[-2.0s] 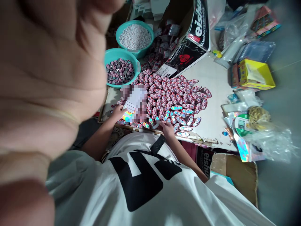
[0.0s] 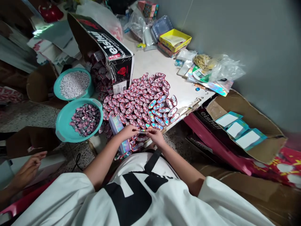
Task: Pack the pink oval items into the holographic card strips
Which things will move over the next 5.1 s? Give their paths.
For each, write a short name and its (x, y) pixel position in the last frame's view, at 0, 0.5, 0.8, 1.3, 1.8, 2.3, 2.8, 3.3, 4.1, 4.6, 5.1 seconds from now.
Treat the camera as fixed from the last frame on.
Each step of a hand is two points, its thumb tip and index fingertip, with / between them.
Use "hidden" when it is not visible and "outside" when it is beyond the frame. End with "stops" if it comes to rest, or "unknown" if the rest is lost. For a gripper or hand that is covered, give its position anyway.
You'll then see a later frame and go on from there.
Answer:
small holographic sticker: (142, 131) (143, 130) (142, 126) (144, 125) (141, 126) (141, 125) (141, 122) (140, 122) (141, 123) (141, 124) (144, 124)
left hand: (139, 132)/(140, 134) (139, 124)/(138, 126) (139, 120)/(140, 121) (141, 120)/(143, 119) (141, 122)/(141, 121) (140, 122)/(141, 122) (140, 120)/(139, 116) (139, 120)/(140, 117) (138, 121)/(139, 122) (139, 123)/(140, 123) (141, 124)/(140, 123)
right hand: (145, 132)/(145, 132) (145, 129)/(144, 130) (145, 127)/(147, 127) (142, 125)/(147, 125) (142, 126)/(146, 127) (144, 127)/(146, 128) (145, 127)/(145, 127) (143, 124)/(146, 124) (145, 128)/(145, 126) (145, 128)/(144, 126) (147, 132)/(145, 130)

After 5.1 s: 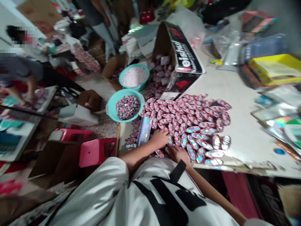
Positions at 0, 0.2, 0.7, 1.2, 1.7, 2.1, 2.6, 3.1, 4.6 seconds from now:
holographic sticker sheet: (145, 132) (145, 132) (141, 132) (142, 142) (154, 145) (180, 148) (184, 148) (160, 136) (148, 132)
small holographic sticker: hidden hidden hidden hidden hidden hidden hidden (176, 164) (204, 123)
left hand: (168, 138)/(167, 136) (164, 139)/(166, 138) (144, 141)/(142, 132) (136, 141)/(141, 134) (142, 146)/(142, 141) (153, 151)/(154, 144) (153, 147)/(155, 145) (142, 136)/(142, 135) (198, 124)/(199, 123)
right hand: (168, 149)/(167, 145) (168, 148)/(167, 145) (165, 151)/(163, 150) (158, 149)/(158, 146) (168, 139)/(166, 139) (159, 150)/(153, 143) (161, 144)/(155, 144) (167, 171)/(167, 168) (213, 122)/(210, 123)

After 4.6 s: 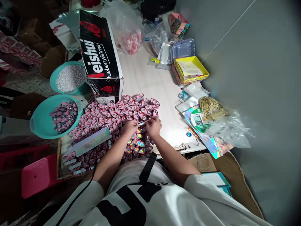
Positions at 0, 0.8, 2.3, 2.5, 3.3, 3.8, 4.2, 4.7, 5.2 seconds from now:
holographic sticker sheet: (90, 143) (90, 143) (90, 143) (90, 143) (90, 143) (90, 143) (94, 140) (89, 143) (107, 148)
small holographic sticker: (142, 124) (142, 124) (143, 124) (141, 125) (144, 124) (142, 126) (141, 130) hidden hidden
left hand: (138, 125)/(140, 123) (136, 125)/(137, 125) (137, 126)/(137, 125) (137, 125)/(136, 125) (140, 126)/(141, 126) (139, 131)/(141, 128) (96, 129)/(97, 124) (92, 144)/(94, 141) (83, 152)/(86, 149)
right hand: (147, 122)/(146, 123) (147, 122)/(146, 123) (149, 122)/(150, 116) (146, 123)/(149, 118) (150, 125)/(146, 122) (149, 130)/(145, 124) (155, 137)/(152, 132) (126, 152)/(124, 144) (117, 146)/(124, 142)

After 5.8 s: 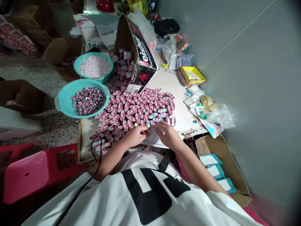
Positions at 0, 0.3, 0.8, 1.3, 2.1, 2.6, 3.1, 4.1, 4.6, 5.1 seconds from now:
holographic sticker sheet: (156, 137) (168, 140) (175, 144) (171, 146) (165, 142) (116, 115) (120, 115) stops
small holographic sticker: hidden hidden hidden hidden (147, 137) (168, 136) (156, 128) (148, 117) stops
left hand: (149, 134)/(150, 135) (155, 135)/(159, 133) (155, 137)/(159, 136) (153, 139)/(157, 138) (145, 136)/(146, 139) (104, 123)/(99, 118) (156, 130)/(154, 128) (146, 120)/(148, 121) (145, 120)/(145, 122) unknown
right hand: (156, 128)/(150, 126) (162, 133)/(155, 132) (160, 136)/(156, 134) (157, 138)/(152, 135) (151, 147)/(151, 148) (166, 136)/(168, 138) (156, 129)/(158, 130) (149, 113)/(148, 115) (147, 114)/(147, 115) (148, 114)/(147, 112)

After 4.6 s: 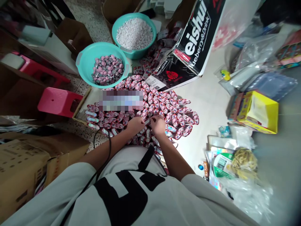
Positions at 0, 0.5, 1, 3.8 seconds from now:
right hand: (151, 118)/(150, 119) (152, 118)/(153, 116) (150, 119)/(151, 115) (178, 145)/(176, 141)

